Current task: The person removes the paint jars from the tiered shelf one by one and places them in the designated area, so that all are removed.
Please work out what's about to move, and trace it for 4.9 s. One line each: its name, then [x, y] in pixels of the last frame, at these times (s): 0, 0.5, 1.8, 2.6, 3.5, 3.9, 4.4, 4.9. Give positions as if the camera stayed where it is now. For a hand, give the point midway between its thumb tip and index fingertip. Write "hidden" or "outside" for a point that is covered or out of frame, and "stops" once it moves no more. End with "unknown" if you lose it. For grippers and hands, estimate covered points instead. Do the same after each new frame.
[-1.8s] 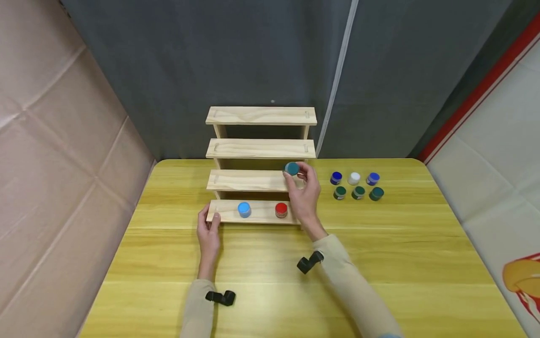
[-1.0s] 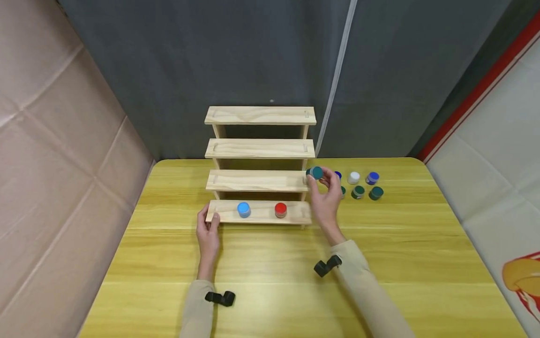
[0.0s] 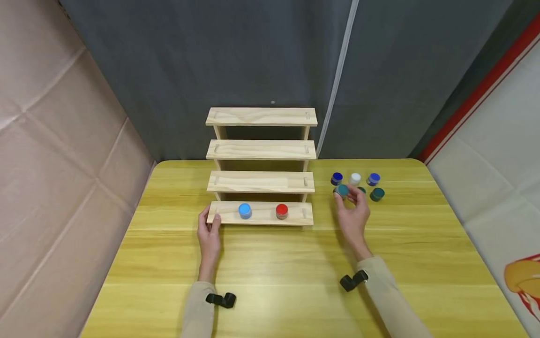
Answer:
teal-lidded paint jar: [342, 191] [345, 201] [346, 210] stops
right hand: [342, 190] [347, 202] [347, 211] [352, 202] [312, 204] [294, 209] [281, 210] [282, 211]

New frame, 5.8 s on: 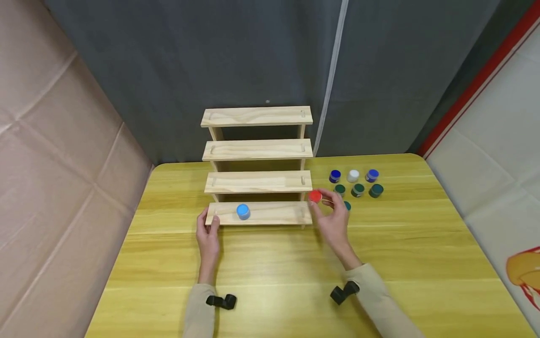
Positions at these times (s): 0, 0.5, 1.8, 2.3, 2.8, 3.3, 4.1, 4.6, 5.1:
red-lidded paint jar: [315, 197] [335, 194] [365, 202] [364, 206] stops
right hand: [314, 197] [336, 193] [368, 201] [368, 206] [368, 207] [370, 202] [340, 191] [314, 192] [289, 194]

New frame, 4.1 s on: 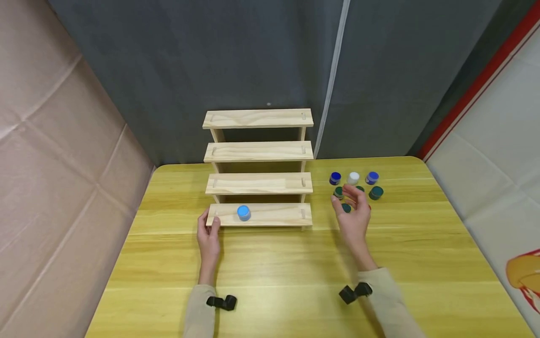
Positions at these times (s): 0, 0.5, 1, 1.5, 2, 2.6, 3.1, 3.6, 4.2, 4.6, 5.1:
light blue paint jar: [243, 213] [243, 213] [243, 213] [243, 213] [244, 212] [245, 213] [252, 212] [267, 208] [287, 203] [300, 202] [320, 200]
right hand: [341, 192] [314, 193] [289, 196] [256, 203] [243, 211] [242, 214] [249, 214] [265, 209] [285, 203] [299, 203] [320, 201]

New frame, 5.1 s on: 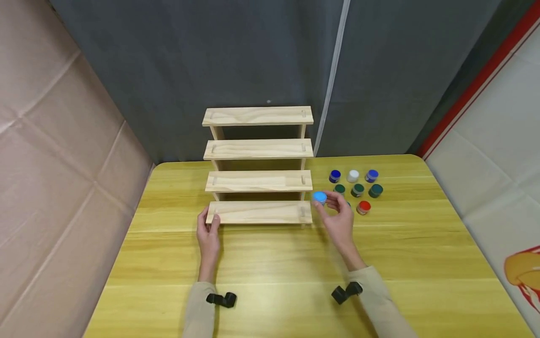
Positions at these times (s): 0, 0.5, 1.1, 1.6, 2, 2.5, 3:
light blue paint jar: [320, 198] [341, 195] [362, 194] [376, 196] [382, 199] [383, 205] [383, 207]
right hand: [320, 199] [342, 195] [364, 193] [378, 195] [385, 199] [387, 204] [387, 206]

